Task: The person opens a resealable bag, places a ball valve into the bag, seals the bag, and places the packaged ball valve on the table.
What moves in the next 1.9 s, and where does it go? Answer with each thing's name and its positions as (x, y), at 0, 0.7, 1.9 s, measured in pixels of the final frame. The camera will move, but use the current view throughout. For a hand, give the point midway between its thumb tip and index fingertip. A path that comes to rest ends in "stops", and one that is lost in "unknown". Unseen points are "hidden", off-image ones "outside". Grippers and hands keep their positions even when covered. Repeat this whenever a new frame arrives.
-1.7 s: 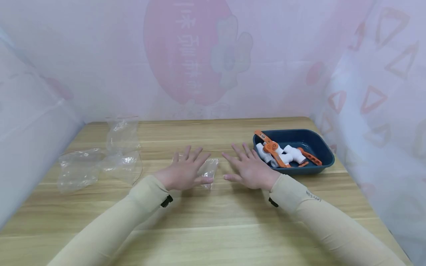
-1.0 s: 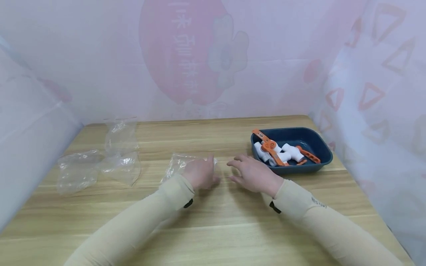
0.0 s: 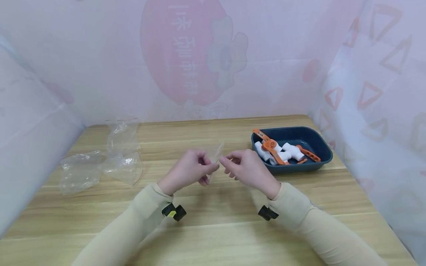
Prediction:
clear resealable bag: (210, 163) (222, 161) (227, 156)
left hand: (208, 169) (206, 168) (209, 158)
right hand: (215, 162) (228, 159) (234, 152)

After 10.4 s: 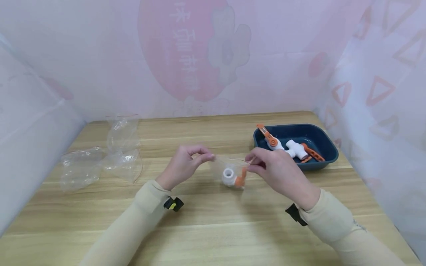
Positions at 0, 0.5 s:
clear resealable bag: (230, 173) (226, 184)
white ball valve with orange handle: (232, 178) (230, 192)
left hand: (209, 158) (203, 171)

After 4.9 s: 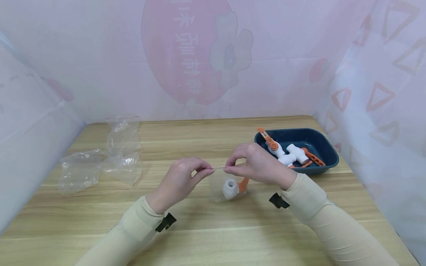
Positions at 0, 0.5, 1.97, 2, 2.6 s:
right hand: (221, 171) (225, 169) (233, 169) stops

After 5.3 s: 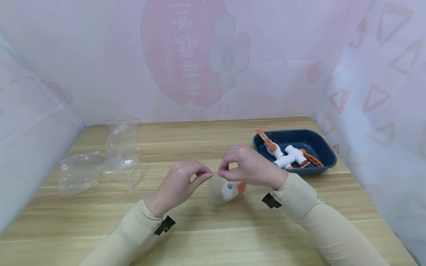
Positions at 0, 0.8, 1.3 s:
right hand: (215, 174) (229, 171) (236, 169)

